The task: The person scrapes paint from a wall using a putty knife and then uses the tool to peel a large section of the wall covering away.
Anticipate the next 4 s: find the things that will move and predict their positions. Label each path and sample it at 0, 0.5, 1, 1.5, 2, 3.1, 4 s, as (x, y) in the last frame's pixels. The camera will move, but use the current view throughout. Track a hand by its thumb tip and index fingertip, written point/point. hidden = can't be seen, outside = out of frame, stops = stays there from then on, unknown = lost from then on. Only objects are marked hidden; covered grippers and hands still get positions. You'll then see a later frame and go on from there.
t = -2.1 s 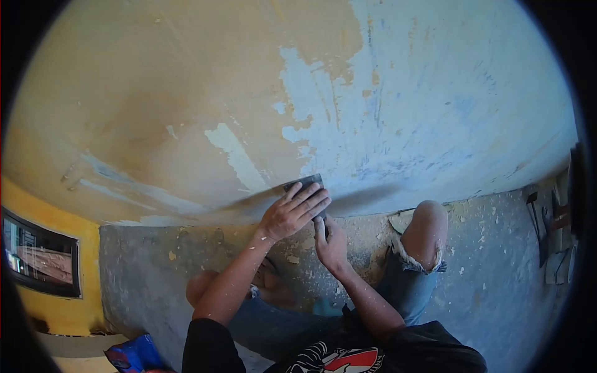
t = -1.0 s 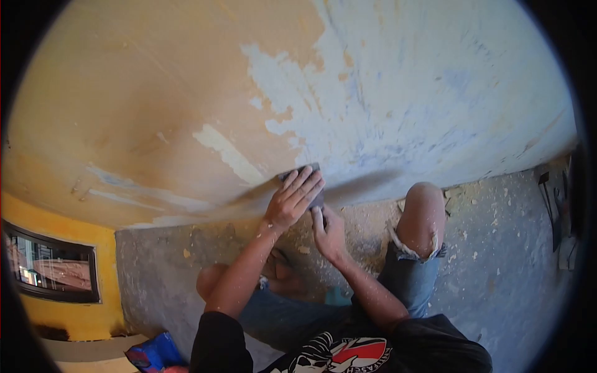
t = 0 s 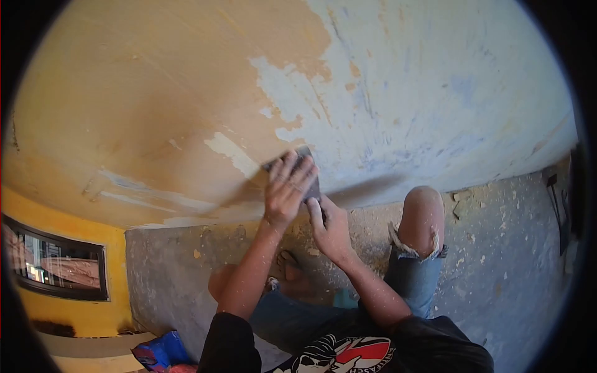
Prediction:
metal putty knife with wooden handle: (304, 180) (308, 173) (325, 189) (333, 185) (333, 181) (298, 137) (300, 163)
left hand: (305, 183)/(314, 168) (313, 175)/(322, 159) (327, 187)/(338, 176) (333, 186)/(345, 176) (331, 183)/(341, 173) (301, 132)/(316, 112) (309, 151)/(312, 127)
right hand: (312, 202)/(310, 204) (319, 203)/(315, 204) (327, 203)/(322, 199) (332, 202)/(328, 200) (334, 197)/(330, 195) (306, 170)/(303, 180) (300, 208)/(301, 222)

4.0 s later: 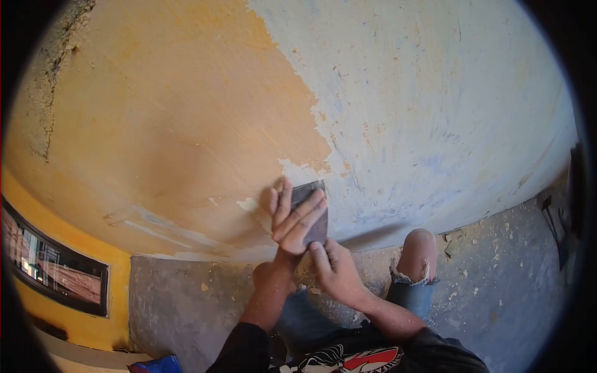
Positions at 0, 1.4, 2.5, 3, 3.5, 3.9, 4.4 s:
metal putty knife with wooden handle: (314, 221) (346, 202) (328, 212) (336, 203) (327, 213) (362, 224) (343, 227)
left hand: (320, 214)/(323, 201) (355, 218)/(367, 206) (340, 217)/(349, 206) (339, 217)/(350, 209) (327, 224)/(338, 210) (346, 258)/(327, 235) (337, 223)/(352, 216)
right hand: (313, 247)/(313, 256) (354, 227)/(355, 239) (330, 236)/(331, 255) (342, 224)/(345, 238) (330, 238)/(332, 261) (372, 254)/(379, 249) (357, 262)/(368, 233)

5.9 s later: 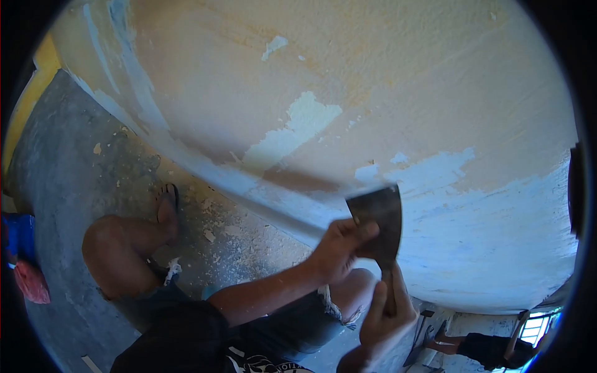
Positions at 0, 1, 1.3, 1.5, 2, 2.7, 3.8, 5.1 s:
metal putty knife with wooden handle: (382, 239) (347, 218) (342, 215) (365, 245) (346, 217) (347, 229) (328, 215) (338, 227)
left hand: (368, 225)/(379, 226) (338, 210)/(347, 211) (330, 209)/(343, 210) (356, 229)/(368, 230) (333, 202)/(352, 206) (334, 216)/(347, 217) (319, 209)/(333, 210) (253, 127)/(258, 81)
right hand: (383, 284)/(398, 263) (347, 262)/(361, 243) (341, 262)/(355, 243) (356, 282)/(370, 266) (350, 262)/(363, 241) (342, 270)/(356, 252) (329, 264)/(340, 246) (341, 245)/(335, 262)

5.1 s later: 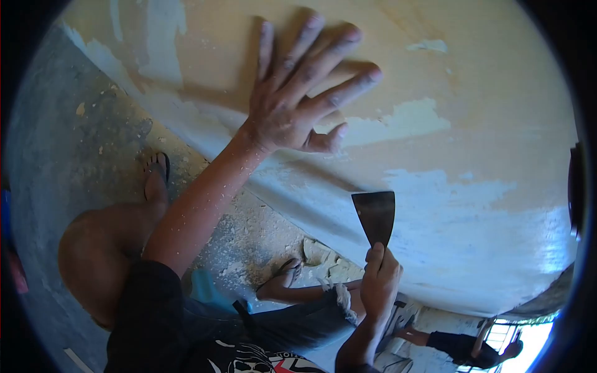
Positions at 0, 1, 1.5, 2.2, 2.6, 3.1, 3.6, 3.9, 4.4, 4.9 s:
left hand: (345, 111)/(363, 61) (350, 130)/(371, 79) (379, 240)/(403, 254) (378, 241)/(373, 242) (380, 236)/(377, 235) (388, 242)/(380, 243) (337, 235)/(338, 223) (364, 207)/(376, 207) (361, 211)/(373, 213) (357, 206)/(372, 206)
right hand: (380, 244)/(369, 260) (366, 239)/(357, 247) (365, 273)/(364, 265) (373, 270)/(366, 252) (374, 266)/(366, 248) (377, 265)/(372, 247) (384, 263)/(371, 247) (391, 268)/(377, 253) (385, 273)/(369, 260) (385, 264)/(371, 250)

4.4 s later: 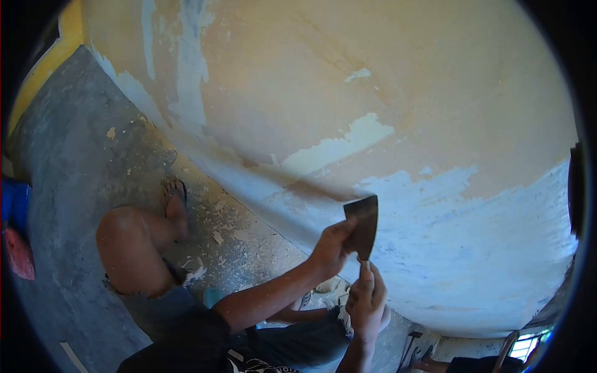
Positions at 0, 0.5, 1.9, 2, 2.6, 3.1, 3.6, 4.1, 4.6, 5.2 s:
metal putty knife with wooden handle: (363, 234) (361, 228) (362, 228) (354, 213) (334, 230) (350, 239) (339, 229) (333, 217) (358, 240) (334, 228)
left hand: (349, 220)/(361, 223) (344, 215)/(359, 217) (346, 212)/(358, 211) (335, 203)/(350, 199) (323, 218)/(336, 220) (337, 226)/(349, 227) (329, 213)/(341, 214) (319, 205)/(332, 205) (344, 225)/(355, 226) (320, 215)/(331, 218)
right hand: (370, 271)/(357, 262) (371, 263)/(360, 255) (371, 267)/(358, 257) (365, 254)/(351, 244) (341, 261)/(334, 255) (353, 267)/(343, 261) (341, 257)/(333, 252) (341, 255)/(336, 246) (360, 266)/(354, 262) (336, 258)/(332, 252)

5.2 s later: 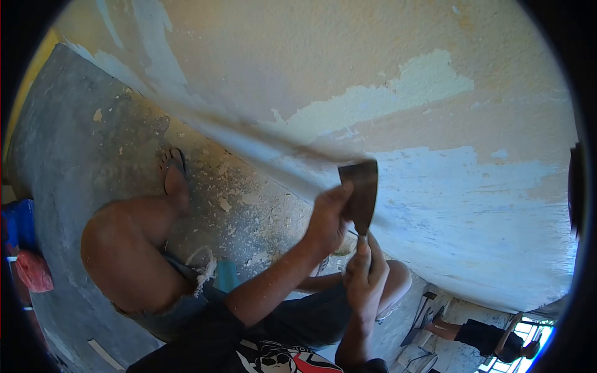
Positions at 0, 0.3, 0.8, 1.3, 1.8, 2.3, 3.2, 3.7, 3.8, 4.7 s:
metal putty knife with wooden handle: (361, 203) (360, 204) (365, 211) (364, 208) (361, 204) (348, 197) (347, 198) (345, 191) (334, 186) (334, 204)
left hand: (343, 186)/(358, 189) (344, 187)/(358, 190) (346, 192)/(362, 195) (350, 189)/(368, 192) (348, 187)/(363, 189) (333, 181)/(350, 184) (334, 180)/(347, 181) (328, 172)/(344, 175) (317, 168)/(336, 172) (322, 189)/(334, 190)
right hand: (364, 245)/(359, 232) (362, 250)/(360, 237) (367, 253)/(362, 238) (362, 238)/(359, 235) (359, 225)/(348, 236) (348, 225)/(339, 237) (345, 225)/(334, 239) (348, 216)/(338, 234) (339, 217)/(332, 233) (334, 225)/(329, 227)

